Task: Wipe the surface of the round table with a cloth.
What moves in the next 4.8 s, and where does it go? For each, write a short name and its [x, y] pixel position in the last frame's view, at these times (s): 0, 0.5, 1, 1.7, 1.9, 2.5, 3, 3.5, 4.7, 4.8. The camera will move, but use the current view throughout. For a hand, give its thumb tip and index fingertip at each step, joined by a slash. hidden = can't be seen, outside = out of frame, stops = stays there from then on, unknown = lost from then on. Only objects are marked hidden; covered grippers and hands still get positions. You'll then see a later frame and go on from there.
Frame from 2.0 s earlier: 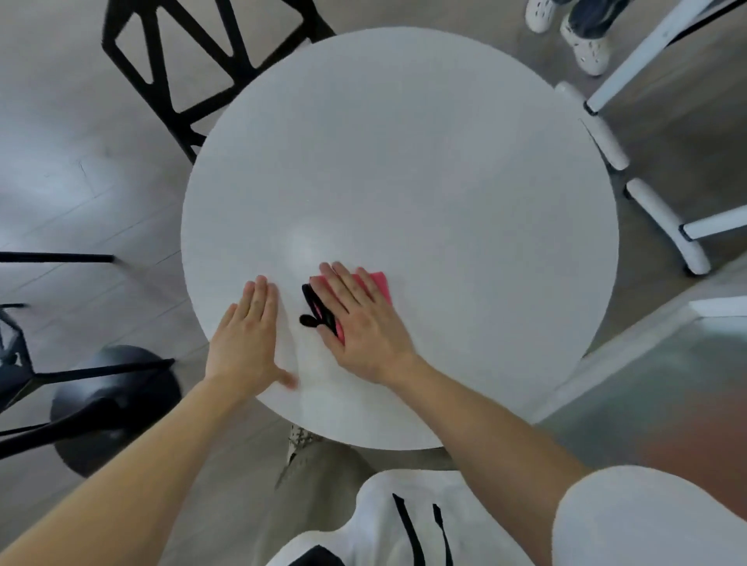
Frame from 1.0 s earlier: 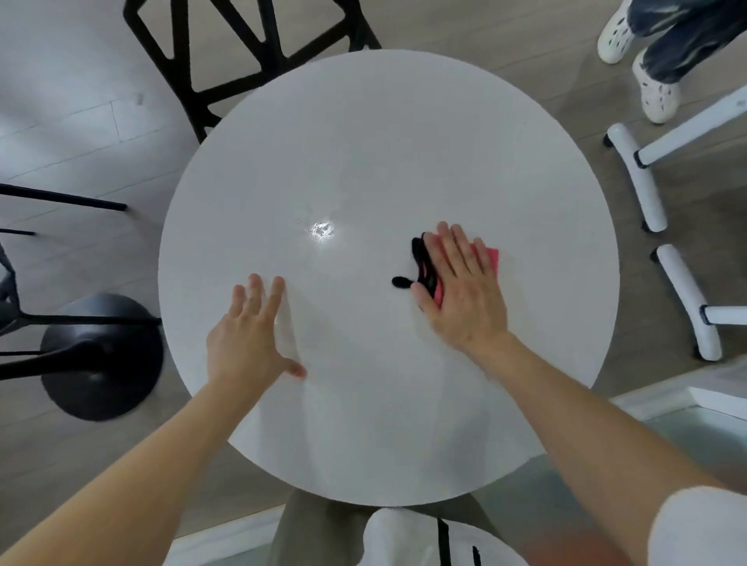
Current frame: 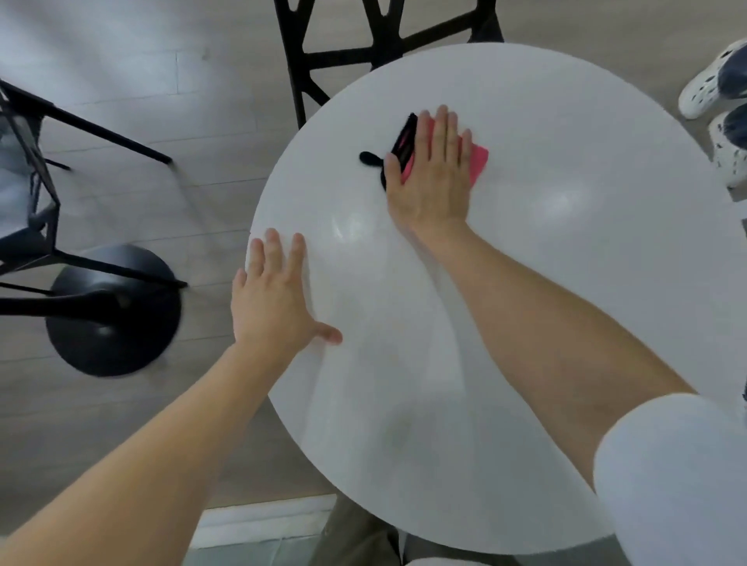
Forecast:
pink cloth with black trim: [432, 160] [449, 174] [326, 176] [647, 164] [551, 94] [641, 127] [543, 101] [475, 103] [673, 187] [707, 202]
left hand: [352, 338]/[295, 225] [354, 334]/[282, 224] [354, 335]/[280, 223] [449, 268]/[451, 154] [447, 265]/[451, 151] [450, 265]/[452, 149] [448, 264]/[455, 148] [446, 264]/[454, 148] [444, 270]/[452, 158] [443, 270]/[451, 159]
right hand: [395, 150]/[436, 112] [404, 169]/[448, 126] [283, 191]/[294, 135] [608, 149]/[658, 119] [520, 83]/[554, 45] [615, 116]/[645, 79] [519, 91]/[527, 51] [459, 103]/[455, 64] [641, 171]/[676, 137] [682, 180]/[729, 163]

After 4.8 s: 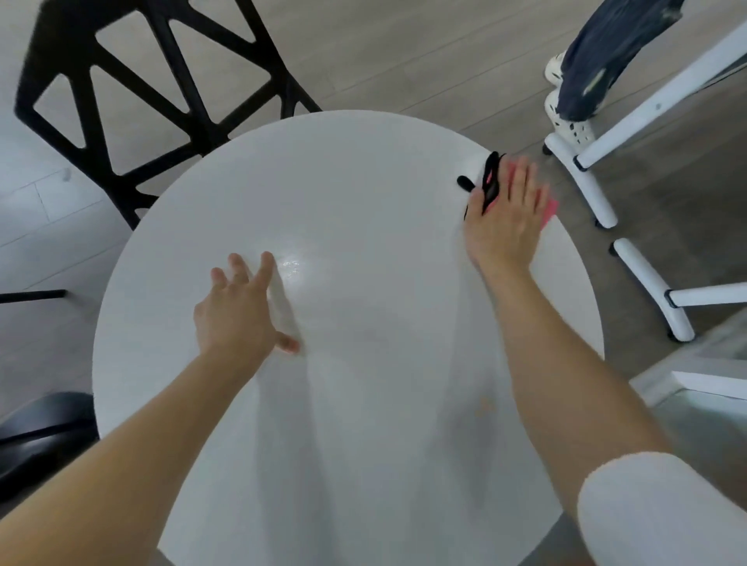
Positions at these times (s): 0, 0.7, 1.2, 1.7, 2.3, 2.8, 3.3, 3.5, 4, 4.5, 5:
pink cloth with black trim: [512, 197] [364, 304] [434, 322] [447, 348] [510, 364] [519, 386] [533, 391] [567, 324] [560, 365] [558, 413] [546, 459]
left hand: [306, 348]/[269, 245] [303, 357]/[271, 257] [347, 388]/[327, 271] [345, 388]/[330, 271] [361, 388]/[386, 281] [385, 429]/[408, 322] [379, 432]/[401, 330] [380, 433]/[399, 333] [385, 433]/[401, 330] [388, 428]/[401, 328] [389, 425]/[409, 328]
right hand: [483, 187]/[517, 157] [343, 321]/[337, 274] [409, 332]/[408, 286] [430, 364]/[419, 319] [488, 377]/[477, 333] [502, 407]/[485, 363] [513, 416]/[496, 372] [530, 314]/[556, 279] [530, 349]/[558, 318] [532, 392]/[572, 370] [524, 433]/[566, 414]

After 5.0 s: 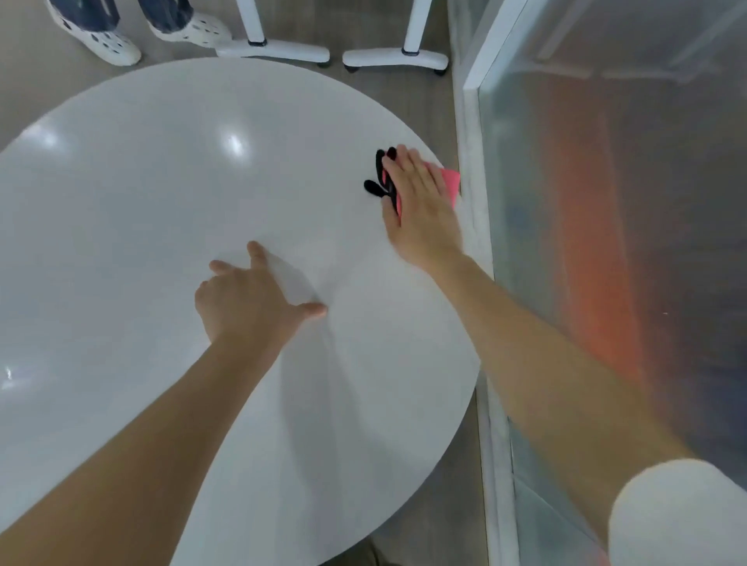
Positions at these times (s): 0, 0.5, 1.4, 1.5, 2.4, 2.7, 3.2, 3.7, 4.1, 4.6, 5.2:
pink cloth with black trim: [417, 189] [447, 230] [459, 288] [465, 242] [453, 385] [322, 497] [267, 455] [318, 357] [263, 354] [334, 337] [282, 359]
left hand: [328, 303]/[254, 241] [316, 353]/[319, 316] [315, 354]/[319, 315] [314, 353]/[318, 314] [314, 354]/[322, 317] [314, 359]/[326, 320] [187, 370]/[197, 335] [188, 323]/[203, 289] [190, 324]/[204, 279] [186, 320]/[208, 281] [69, 336]/[74, 275]
right hand: [389, 193]/[391, 153] [417, 226]/[430, 188] [438, 280]/[438, 248] [441, 241]/[452, 207] [427, 372]/[443, 338] [285, 498]/[296, 452] [239, 470]/[238, 427] [290, 361]/[296, 322] [237, 368]/[231, 329] [310, 336]/[314, 298] [245, 330]/[281, 303]

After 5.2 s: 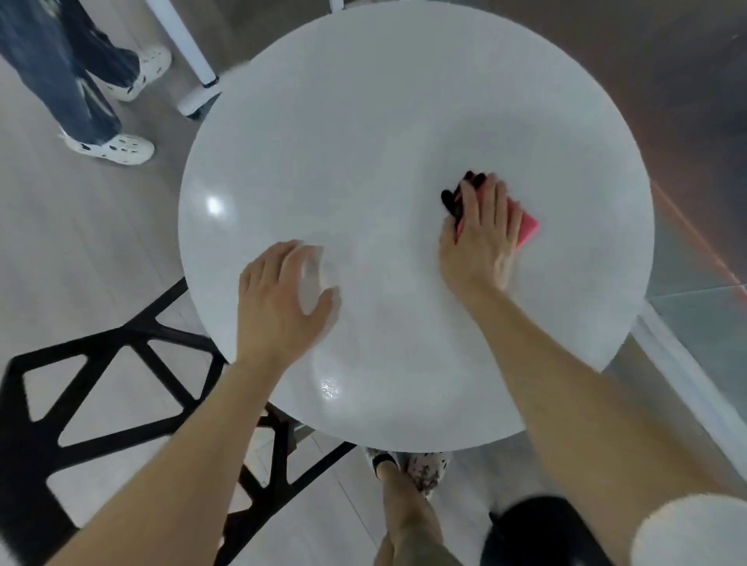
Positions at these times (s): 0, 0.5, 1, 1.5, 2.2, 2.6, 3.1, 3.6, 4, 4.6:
pink cloth with black trim: [490, 217] [399, 189] [304, 179] [246, 192] [266, 120] [260, 267] [295, 286] [387, 274] [550, 296] [462, 338]
left hand: [335, 284]/[308, 241] [301, 352]/[234, 243] [297, 353]/[232, 247] [298, 352]/[231, 247] [294, 344]/[227, 294] [210, 360]/[206, 367] [249, 354]/[249, 342] [357, 369]/[341, 297] [350, 368]/[395, 308] [353, 365]/[395, 302]
right hand: [447, 215]/[459, 180] [357, 197]/[362, 159] [273, 196]/[263, 163] [228, 220]/[203, 194] [243, 140]/[222, 112] [243, 282]/[220, 257] [272, 303]/[262, 268] [358, 290]/[354, 255] [514, 285]/[538, 254] [434, 349]/[432, 308]

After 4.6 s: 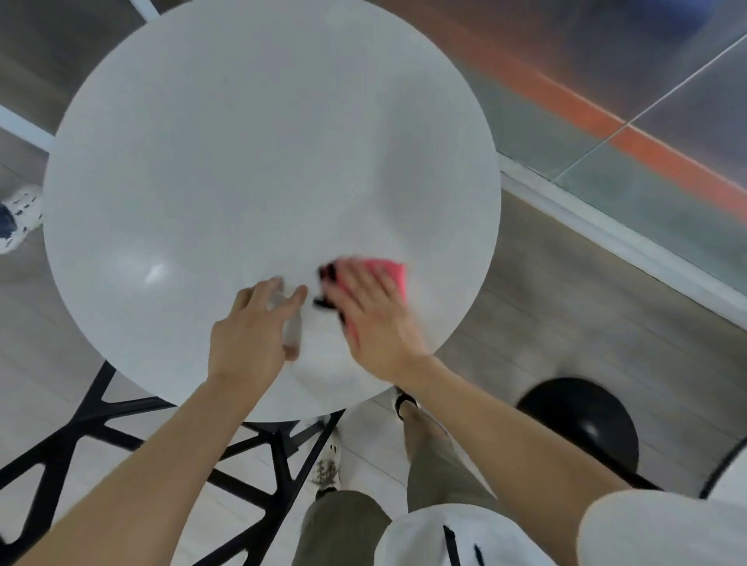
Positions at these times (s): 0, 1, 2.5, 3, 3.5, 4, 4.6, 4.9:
pink cloth with black trim: [365, 287] [345, 338] [302, 352] [387, 362] [139, 342] [256, 411] [259, 401] [382, 376]
left hand: [288, 354]/[299, 284] [302, 345]/[305, 283] [162, 330]/[188, 317] [144, 330]/[173, 311] [36, 313]/[32, 324] [148, 347]/[146, 348] [216, 346]/[216, 343] [230, 330]/[230, 326]
right hand: [345, 308]/[329, 274] [318, 348]/[316, 310] [274, 341]/[302, 314] [354, 344]/[386, 320] [104, 355]/[110, 317] [222, 397]/[260, 378] [265, 392]/[291, 405] [388, 368]/[397, 371]

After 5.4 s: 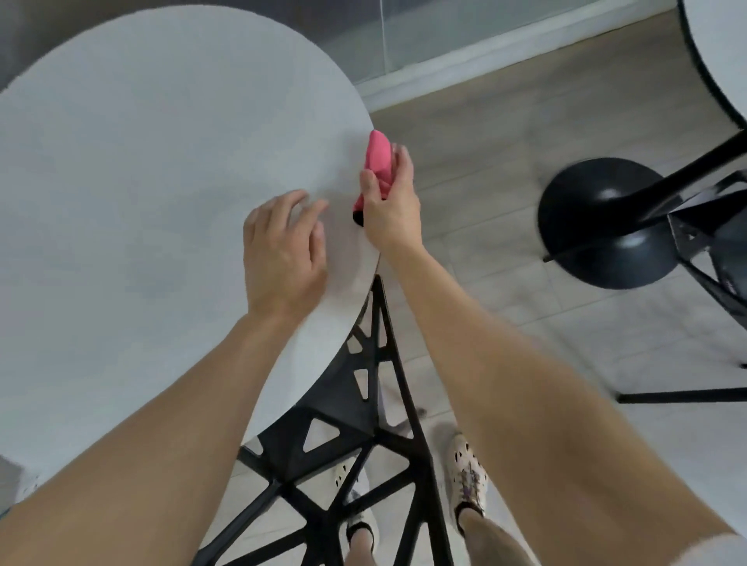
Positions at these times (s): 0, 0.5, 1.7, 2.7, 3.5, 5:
pink cloth with black trim: [376, 173] [365, 149] [300, 61] [199, 31] [188, 16] [22, 121]
left hand: [309, 222]/[316, 202] [316, 220]/[321, 191] [300, 173]/[299, 158] [219, 64]/[200, 57] [226, 73]/[202, 64] [28, 121]/[11, 135]
right hand: [371, 172]/[403, 142] [365, 134]/[363, 108] [307, 63]/[306, 29] [214, 26]/[194, 8] [196, 17]/[174, 3] [23, 110]/outside

